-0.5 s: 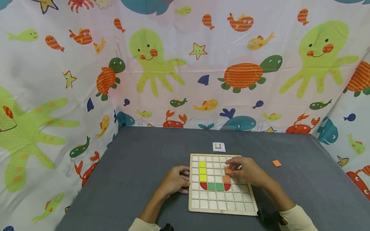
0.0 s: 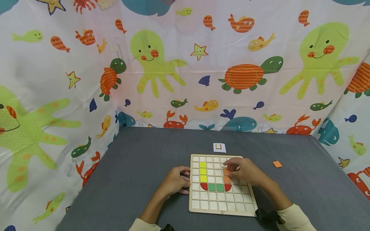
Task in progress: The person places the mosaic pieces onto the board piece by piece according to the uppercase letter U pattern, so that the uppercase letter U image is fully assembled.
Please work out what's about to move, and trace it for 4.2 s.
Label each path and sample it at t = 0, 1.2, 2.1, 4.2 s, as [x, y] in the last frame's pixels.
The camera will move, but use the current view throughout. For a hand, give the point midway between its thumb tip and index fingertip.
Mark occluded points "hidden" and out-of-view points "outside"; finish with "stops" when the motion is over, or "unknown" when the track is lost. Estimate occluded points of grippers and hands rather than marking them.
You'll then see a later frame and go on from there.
orange square mosaic tile: [277, 164] [277, 164] hidden [267, 166]
right hand: [226, 169] [243, 166] [265, 165] [266, 166]

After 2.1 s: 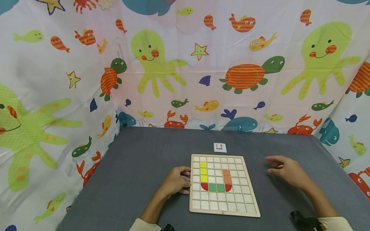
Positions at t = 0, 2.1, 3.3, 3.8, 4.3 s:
orange square mosaic tile: hidden [267, 167] [238, 163] [229, 165] hidden
right hand: [266, 165] [267, 166] [238, 163] [229, 163] unknown

